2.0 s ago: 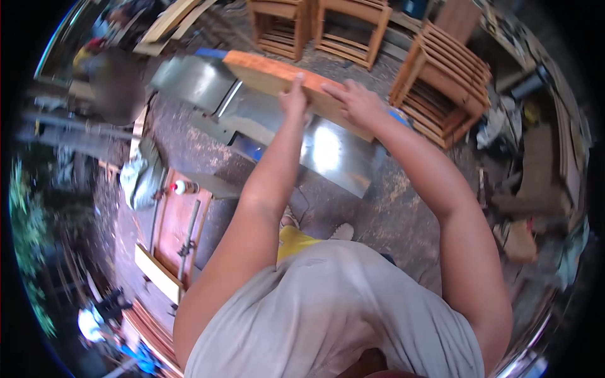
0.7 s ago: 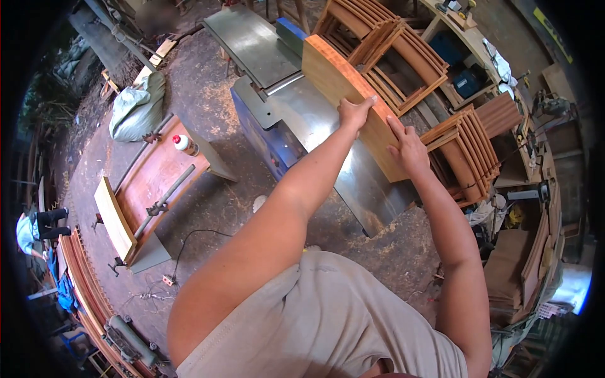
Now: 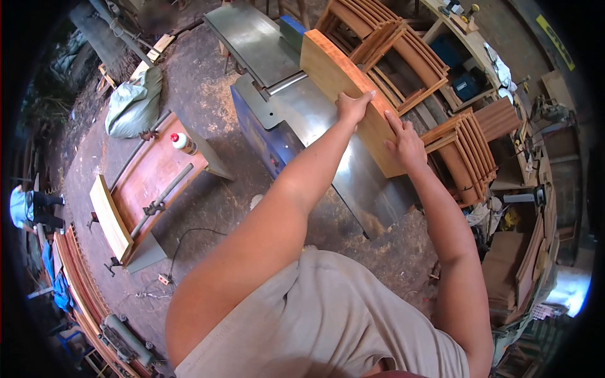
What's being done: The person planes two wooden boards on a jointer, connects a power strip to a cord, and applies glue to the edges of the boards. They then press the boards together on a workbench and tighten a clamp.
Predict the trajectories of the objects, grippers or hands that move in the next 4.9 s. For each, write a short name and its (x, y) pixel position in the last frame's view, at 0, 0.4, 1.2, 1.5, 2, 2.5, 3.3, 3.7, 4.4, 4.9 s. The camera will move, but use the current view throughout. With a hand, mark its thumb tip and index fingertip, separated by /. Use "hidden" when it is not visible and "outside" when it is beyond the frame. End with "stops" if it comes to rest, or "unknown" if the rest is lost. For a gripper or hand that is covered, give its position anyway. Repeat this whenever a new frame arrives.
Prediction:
light wooden board: (355, 97) (351, 92) (339, 80) (333, 74) (327, 67) (314, 57) (298, 47) (292, 43) (282, 37) (279, 33)
left hand: (370, 94)/(351, 97) (366, 88)/(346, 92) (355, 74)/(335, 80) (347, 66)/(331, 71) (338, 57)/(323, 64) (328, 46)/(317, 55) (327, 67)/(327, 72) (317, 59)/(322, 65) (301, 42)/(310, 53) (287, 32)/(304, 40)
right hand: (390, 145)/(389, 113) (385, 137)/(383, 106) (372, 120)/(370, 89) (366, 112)/(362, 81) unknown

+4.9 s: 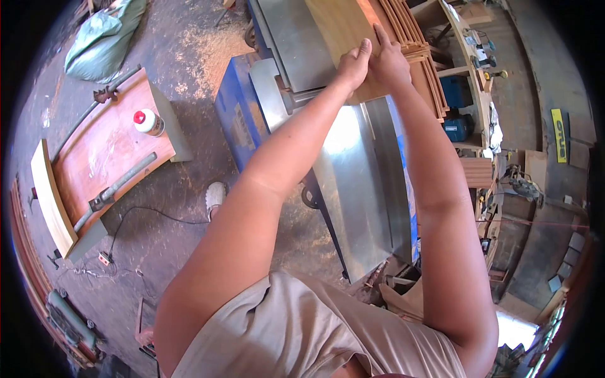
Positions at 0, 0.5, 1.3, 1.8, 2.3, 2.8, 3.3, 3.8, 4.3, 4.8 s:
light wooden board: (348, 30) (342, 20) (328, 9) (325, 4) (315, 200) (439, 320) (437, 328) (436, 331) (431, 331) (427, 324)
left hand: (366, 40)/(370, 55) (361, 25)/(365, 42) (205, 225)/(213, 213) (176, 227)/(180, 215) (184, 167)/(254, 140) outside/(451, 331) (443, 364)/(452, 322) (448, 347)/(467, 297) (452, 331)/(465, 285) (447, 317)/(455, 279)
right hand: (364, 48)/(379, 27) (360, 35)/(373, 15) (357, 35)/(378, 11) (355, 18)/(373, 23) (375, 303)/(378, 258) (412, 346)/(414, 311) (412, 351)/(413, 319) (426, 348)/(424, 322) (436, 343)/(431, 324) (440, 334)/(432, 318)

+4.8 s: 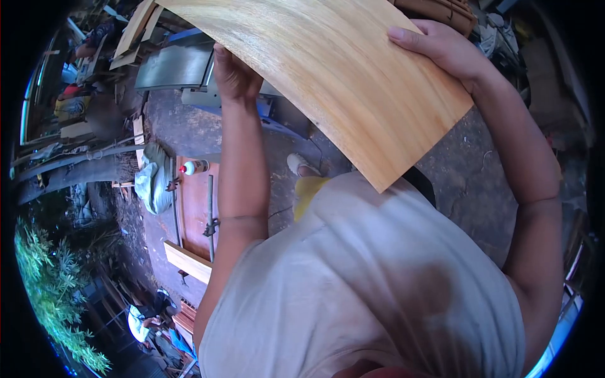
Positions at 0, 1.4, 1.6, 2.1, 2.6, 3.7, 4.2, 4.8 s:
light wooden board: (336, 52) (228, 61) (201, 126) (199, 227) (205, 258) (187, 248) (189, 240) (190, 247)
light wooden board: (188, 262) (188, 262) (188, 262) (188, 262) (188, 262) (192, 261) (200, 254) (202, 265)
left hand: (215, 49)/(236, 20) (198, 101)/(198, 71) (193, 158)/(187, 139) (197, 245)/(194, 244) (208, 271)/(208, 272) (197, 284)/(198, 285) (193, 273)/(191, 272) (196, 276)/(195, 278)
right hand: (389, 34)/(384, 40) (333, 106)/(335, 75) (285, 142)/(281, 119) (270, 147)/(268, 138) (273, 143)/(268, 135) (178, 244)/(184, 238) (183, 237)/(188, 232) (184, 243)/(190, 239)

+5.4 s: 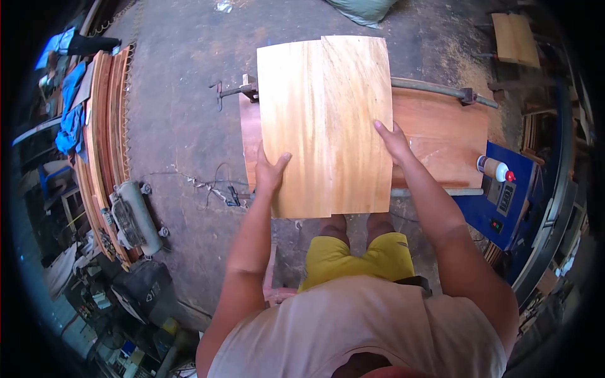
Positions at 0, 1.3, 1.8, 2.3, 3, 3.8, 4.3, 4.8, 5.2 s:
light wooden board: (359, 123) (360, 135) (374, 133) (385, 136) stops
light wooden board: (295, 129) (296, 134) (296, 129) (309, 127) (298, 128) (287, 135) (265, 165) (254, 180) (263, 175)
white glue bottle with red cap: (494, 169) (494, 169) (494, 169) (494, 169) (496, 168) hidden (304, 186) (299, 193) (292, 196)
left hand: (288, 156)/(268, 140) (290, 155)/(271, 139) (280, 151)/(278, 146) (281, 145)/(305, 148) (294, 152)/(276, 139) (293, 155)/(266, 148) (257, 189)/(254, 174) (258, 234)/(254, 214) (301, 257)/(276, 214)
right hand: (376, 122)/(377, 121) (370, 129)/(378, 125) (392, 130)/(393, 130) (354, 165)/(367, 138) (479, 152)/(485, 144) unknown

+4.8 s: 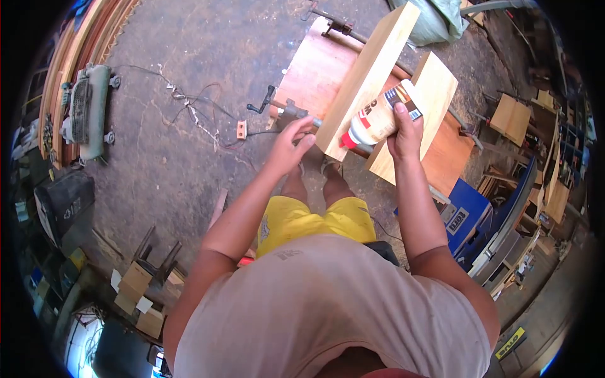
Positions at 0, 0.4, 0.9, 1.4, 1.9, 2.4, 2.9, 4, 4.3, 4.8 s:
light wooden board: (366, 81) (369, 83) (371, 82) (373, 78) (376, 70) (375, 70) (374, 75) (370, 81) (369, 80) (373, 73)
white glue bottle with red cap: (383, 115) (382, 115) (399, 96) (426, 56) (444, 24) (456, 7) (446, 41) (432, 60) (452, 31) (455, 11)
left hand: (313, 137)/(310, 118) (336, 182)/(327, 130) (343, 153)/(328, 122) (337, 150)/(326, 124) (334, 148)/(325, 125) (333, 149)/(324, 125) stops
right hand: (399, 103)/(401, 90) (396, 102)/(394, 84) (415, 83)/(408, 69) (438, 47)/(436, 38) (457, 18)/(457, 14) (467, 2)/(471, 2) (459, 33)/(460, 27) (443, 51)/(450, 44) (465, 24)/(473, 21) (459, 1)/(469, 1)

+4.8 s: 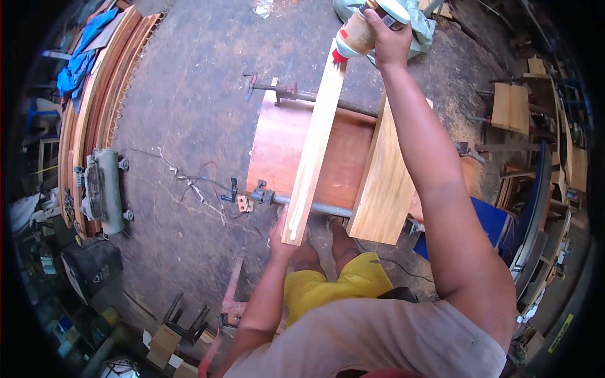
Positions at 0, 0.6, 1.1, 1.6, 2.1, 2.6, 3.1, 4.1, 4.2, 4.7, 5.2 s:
white glue bottle with red cap: (367, 28) (450, 179) (448, 207) stops
left hand: (304, 229)/(286, 206) (297, 233)/(284, 221) (303, 260)/(296, 250) (355, 283)/(354, 269) (275, 278)/(273, 266) (295, 300)/(298, 289) (372, 349)/(384, 338) (425, 318)/(430, 302) (429, 321)/(437, 307) (434, 318)/(435, 309) (413, 296)/(408, 292)
right hand: (370, 11)/(384, 2) (460, 155)/(449, 156) (428, 210)/(429, 200) (420, 289)/(422, 275) (379, 342)/(380, 311) (370, 369)/(367, 339) (377, 361)/(395, 351) (432, 329)/(440, 312) (433, 334)/(441, 317) (432, 332)/(441, 312) (429, 328)/(440, 308)

